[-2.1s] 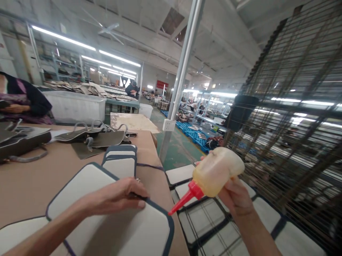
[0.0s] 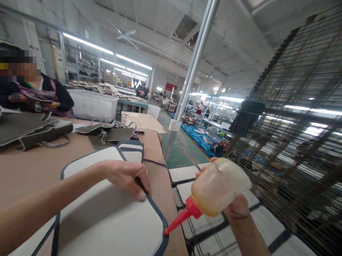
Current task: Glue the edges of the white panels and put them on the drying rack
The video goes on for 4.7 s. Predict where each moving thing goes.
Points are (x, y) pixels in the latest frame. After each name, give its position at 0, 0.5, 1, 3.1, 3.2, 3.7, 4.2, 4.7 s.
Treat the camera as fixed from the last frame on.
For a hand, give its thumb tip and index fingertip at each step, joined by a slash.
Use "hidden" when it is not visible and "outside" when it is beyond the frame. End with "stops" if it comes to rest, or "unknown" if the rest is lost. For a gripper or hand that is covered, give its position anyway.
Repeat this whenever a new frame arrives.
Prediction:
glue bottle with red nozzle: (217, 188) (216, 181) (215, 184) hidden (215, 201) (208, 188) (197, 180) (186, 182)
white panel with dark border: (107, 217) (107, 210) (101, 203) (101, 201) (102, 199) (115, 195) (119, 195) (113, 198)
left hand: (150, 205)/(144, 209) (145, 188)/(131, 195) (144, 179)/(131, 185) (135, 163)/(133, 171) (134, 163)/(132, 170) (132, 164)/(129, 168) (129, 164)/(127, 171) (125, 164)/(124, 169)
right hand: (228, 184)/(215, 160) (224, 190)/(217, 164) (219, 190)/(218, 168) unknown

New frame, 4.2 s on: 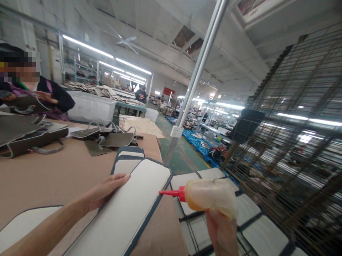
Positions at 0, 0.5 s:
glue bottle with red nozzle: (208, 196) (197, 197)
white panel with dark border: (123, 213) (116, 216)
right hand: (210, 206)/(220, 183) (199, 207)/(204, 185)

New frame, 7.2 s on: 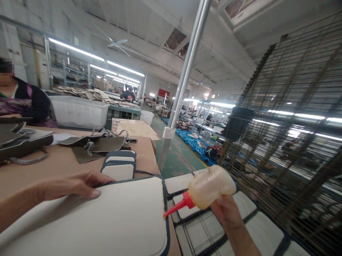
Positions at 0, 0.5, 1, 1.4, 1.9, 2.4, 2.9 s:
glue bottle with red nozzle: (208, 188) (213, 195) (214, 196) (215, 197) (212, 197) (208, 196) (202, 199)
white panel with dark border: (96, 220) (95, 222) (94, 224) (103, 213) (113, 207) (122, 204) (126, 204)
right hand: (217, 195)/(209, 172) (219, 200)/(218, 179) unknown

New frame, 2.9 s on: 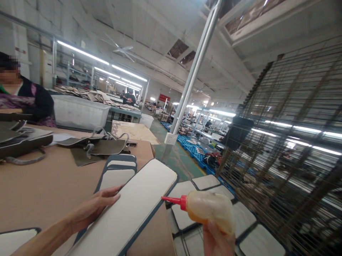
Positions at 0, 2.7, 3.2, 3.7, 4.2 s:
glue bottle with red nozzle: (207, 209) (194, 194) (200, 228) outside outside
white panel with dark border: (128, 212) (142, 206) (155, 203) (178, 218) outside
left hand: (123, 195)/(127, 187) (140, 183)/(143, 181) (149, 192)/(150, 181) (174, 208)/(176, 194) outside/(203, 220)
right hand: (210, 216)/(221, 199) (197, 198)/(207, 188) unknown

